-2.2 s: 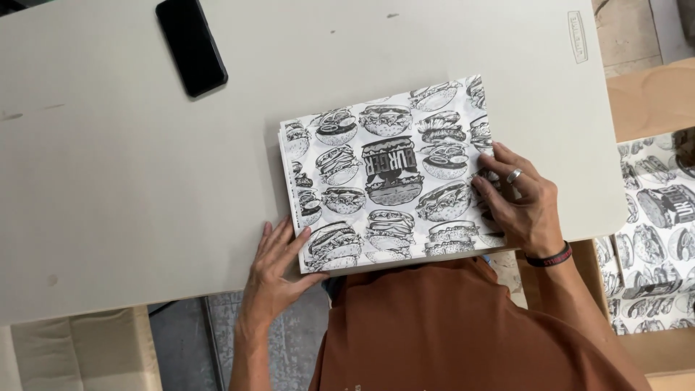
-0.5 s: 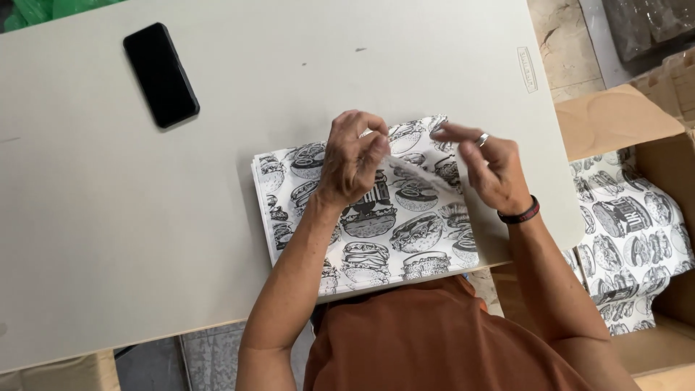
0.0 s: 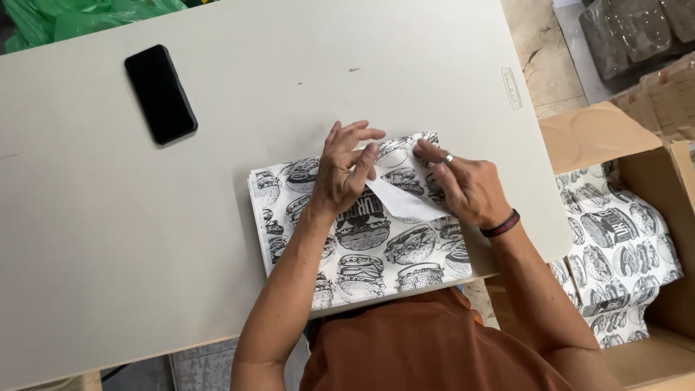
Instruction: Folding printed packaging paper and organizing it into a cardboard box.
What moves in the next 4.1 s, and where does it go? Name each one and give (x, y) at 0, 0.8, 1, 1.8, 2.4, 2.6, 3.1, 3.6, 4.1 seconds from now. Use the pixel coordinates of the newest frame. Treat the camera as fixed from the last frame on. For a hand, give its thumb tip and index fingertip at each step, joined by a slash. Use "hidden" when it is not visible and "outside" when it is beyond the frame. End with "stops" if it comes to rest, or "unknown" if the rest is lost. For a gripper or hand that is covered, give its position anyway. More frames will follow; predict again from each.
left hand: (374, 145)/(376, 173) (373, 141)/(377, 170) (377, 142)/(377, 172) (358, 141)/(371, 162) (361, 166)/(373, 170) (372, 174)/(365, 188) (380, 172)/(369, 158) (381, 157)/(371, 177) (375, 157)/(373, 172)
right hand: (438, 161)/(416, 139) (448, 159)/(418, 140) (447, 164)/(418, 140) (454, 151)/(429, 129) (456, 145)/(430, 125) (440, 155)/(418, 134) (441, 169)/(419, 138) (426, 164)/(408, 150) (441, 150)/(420, 143)

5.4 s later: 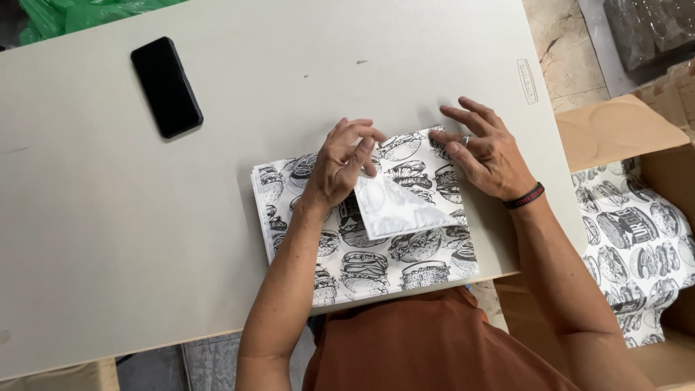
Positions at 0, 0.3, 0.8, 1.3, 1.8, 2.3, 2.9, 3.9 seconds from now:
left hand: (375, 141)/(377, 176) (382, 145)/(382, 168) (369, 142)/(374, 168) (379, 144)/(377, 156) (376, 140)/(376, 174) (376, 143)/(373, 173) (376, 141)/(376, 170) (380, 140)/(378, 167)
right hand: (450, 146)/(433, 136) (437, 159)/(419, 139) (451, 150)/(430, 143) (459, 148)/(429, 135) (442, 152)/(420, 144) (462, 141)/(433, 135) (438, 153)/(417, 144) (441, 156)/(416, 148)

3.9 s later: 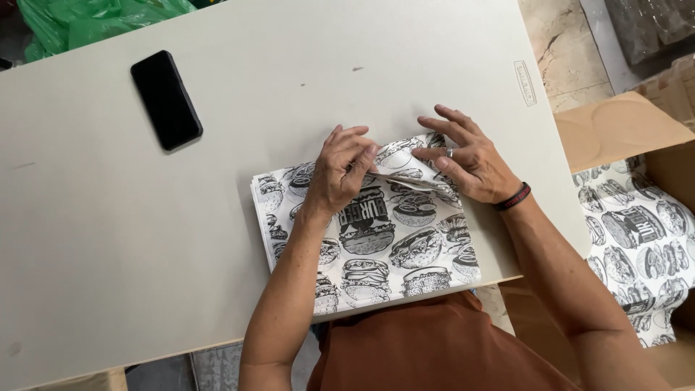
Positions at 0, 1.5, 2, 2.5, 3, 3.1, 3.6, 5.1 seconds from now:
left hand: (376, 147)/(376, 173) (364, 148)/(365, 166) (366, 147)/(370, 158) (373, 145)/(369, 176) (360, 142)/(366, 155) (352, 141)/(363, 164) (364, 143)/(365, 161) (374, 148)/(368, 175)
right hand: (437, 161)/(413, 153) (445, 151)/(426, 147) (456, 144)/(426, 143) (444, 150)/(417, 148) (463, 144)/(428, 141) (461, 142)/(427, 144) (454, 146)/(422, 143) (444, 147)/(421, 146)

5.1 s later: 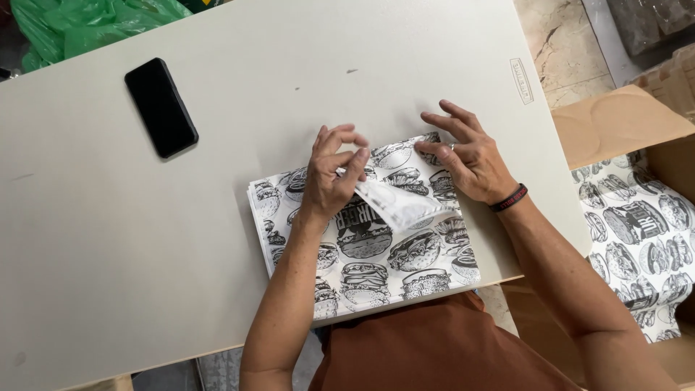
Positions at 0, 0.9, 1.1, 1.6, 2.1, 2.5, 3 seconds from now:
left hand: (368, 152)/(364, 178) (374, 154)/(364, 177) (377, 158)/(368, 171) (378, 168)/(373, 160) (390, 180)/(386, 170) (388, 186)/(381, 184) (370, 166)/(378, 137)
right hand: (439, 149)/(417, 148) (434, 153)/(410, 151) (429, 161)/(417, 132) (411, 164)/(426, 174) (411, 169)/(428, 178) (427, 159)/(431, 160) (433, 168)/(434, 152)

